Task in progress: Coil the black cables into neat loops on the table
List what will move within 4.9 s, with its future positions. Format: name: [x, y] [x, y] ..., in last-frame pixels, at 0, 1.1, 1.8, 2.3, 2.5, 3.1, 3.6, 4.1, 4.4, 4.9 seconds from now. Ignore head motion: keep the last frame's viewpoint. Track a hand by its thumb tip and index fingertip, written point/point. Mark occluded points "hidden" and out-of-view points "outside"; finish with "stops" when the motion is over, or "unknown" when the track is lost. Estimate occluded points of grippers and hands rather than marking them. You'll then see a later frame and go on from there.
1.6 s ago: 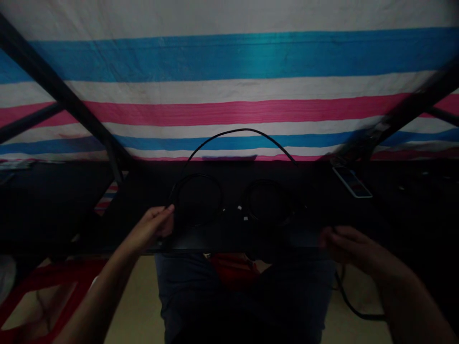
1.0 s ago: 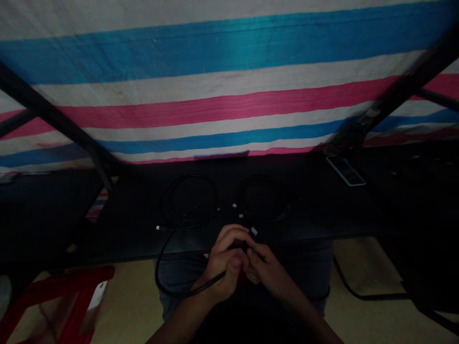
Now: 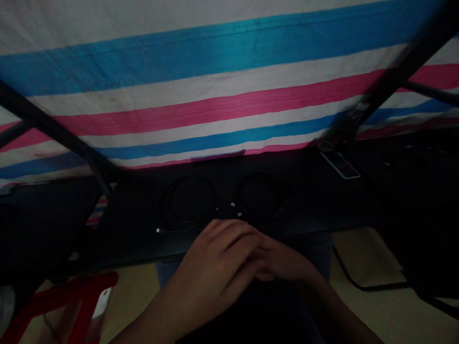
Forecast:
black cable: [255, 263] [226, 225] [231, 194] [240, 207] [244, 193] [211, 160] [220, 165] [223, 208] [226, 217] [244, 262]
left hand: [258, 262]/[265, 245] [189, 239]/[183, 263] [197, 217]/[201, 236] [221, 210]/[228, 225] [225, 192]/[221, 216] [169, 189]/[165, 205] [185, 210]/[190, 231] [220, 231]/[226, 250] [195, 227]/[190, 221] [267, 265]/[260, 222]
right hand: [235, 252]/[243, 262] [263, 217]/[267, 232] [274, 216]/[261, 228] [261, 215]/[259, 219] [268, 207]/[266, 208] [294, 245]/[293, 263] [256, 230]/[242, 225] [278, 210]/[261, 227] [251, 227]/[251, 246] [235, 243]/[232, 250]

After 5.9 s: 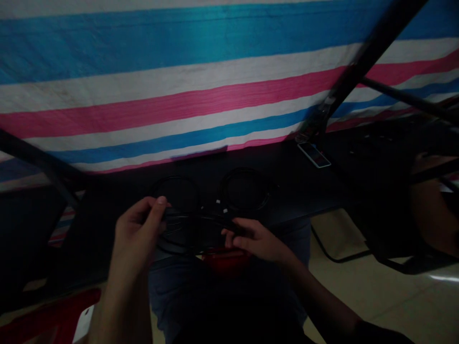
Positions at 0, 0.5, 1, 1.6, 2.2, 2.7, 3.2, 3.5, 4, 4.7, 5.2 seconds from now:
black cable: [192, 232] [242, 203] [246, 190] [247, 190] [248, 190] [246, 190] [243, 190] [246, 190] [249, 190] [242, 188] [243, 187]
left hand: [168, 198]/[166, 208] [210, 187]/[211, 194] [224, 187]/[218, 182] [217, 191]/[221, 181] [219, 186]/[219, 185] [220, 191]/[220, 193] [231, 194]/[223, 184] [230, 197]/[225, 184] [231, 195]/[226, 187] [230, 204]/[230, 198] [225, 202]/[223, 193]
right hand: [231, 237]/[222, 234] [266, 191]/[271, 187] [264, 175]/[266, 169] [277, 197]/[274, 189] [274, 182]/[273, 179] [273, 185]/[273, 179] [254, 192]/[250, 186] [265, 193]/[262, 186] [275, 198]/[278, 188] [257, 189]/[262, 189] [272, 184]/[270, 182]

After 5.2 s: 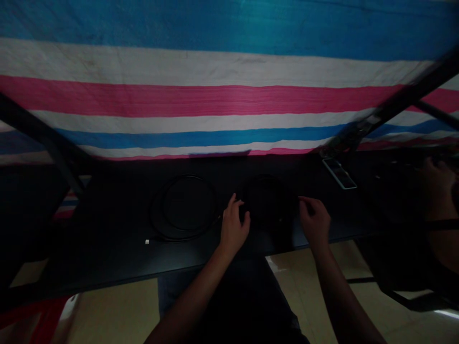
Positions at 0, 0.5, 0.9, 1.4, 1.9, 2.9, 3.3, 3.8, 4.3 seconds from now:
black cable: [183, 207] [183, 207] [183, 207] [183, 207] [189, 219] [206, 221] [205, 226] [204, 222] [211, 227]
left hand: [246, 213]/[244, 203] [244, 211]/[242, 206] [215, 211]/[214, 203] [213, 220]/[210, 217] [215, 220]/[210, 214] [228, 238]/[225, 250] [231, 249]/[230, 256] [233, 248]/[234, 254] [234, 244]/[237, 249]
right hand: [301, 202]/[297, 199] [305, 208]/[301, 204] [304, 214]/[299, 210] [309, 219]/[304, 215] [234, 237]/[226, 234] [233, 234]/[231, 226] [238, 252]/[235, 247] [235, 253]/[233, 244] [252, 220]/[255, 229]

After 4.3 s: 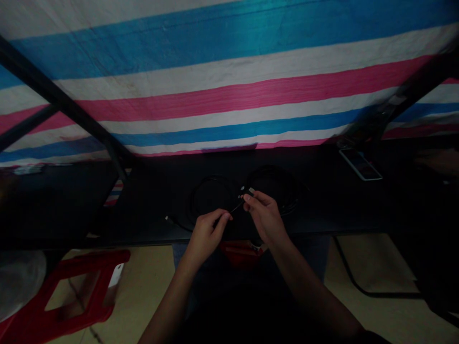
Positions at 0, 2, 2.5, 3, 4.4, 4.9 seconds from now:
black cable: [213, 203] [208, 202] [206, 202] [212, 200] [233, 265] [223, 267]
left hand: [229, 214]/[233, 220] [241, 215]/[241, 210] [230, 204]/[233, 197] [235, 217]/[242, 217] unknown

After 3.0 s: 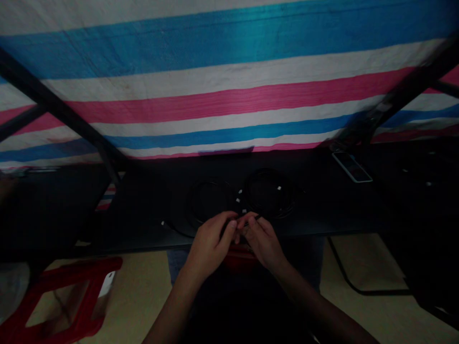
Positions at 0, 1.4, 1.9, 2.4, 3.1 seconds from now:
black cable: [210, 204] [231, 270] [221, 271] [223, 267] [254, 237]
right hand: [248, 216]/[239, 227] [404, 256]/[410, 266] [351, 251]/[360, 265] [296, 255]/[292, 263] [283, 198]/[282, 193]

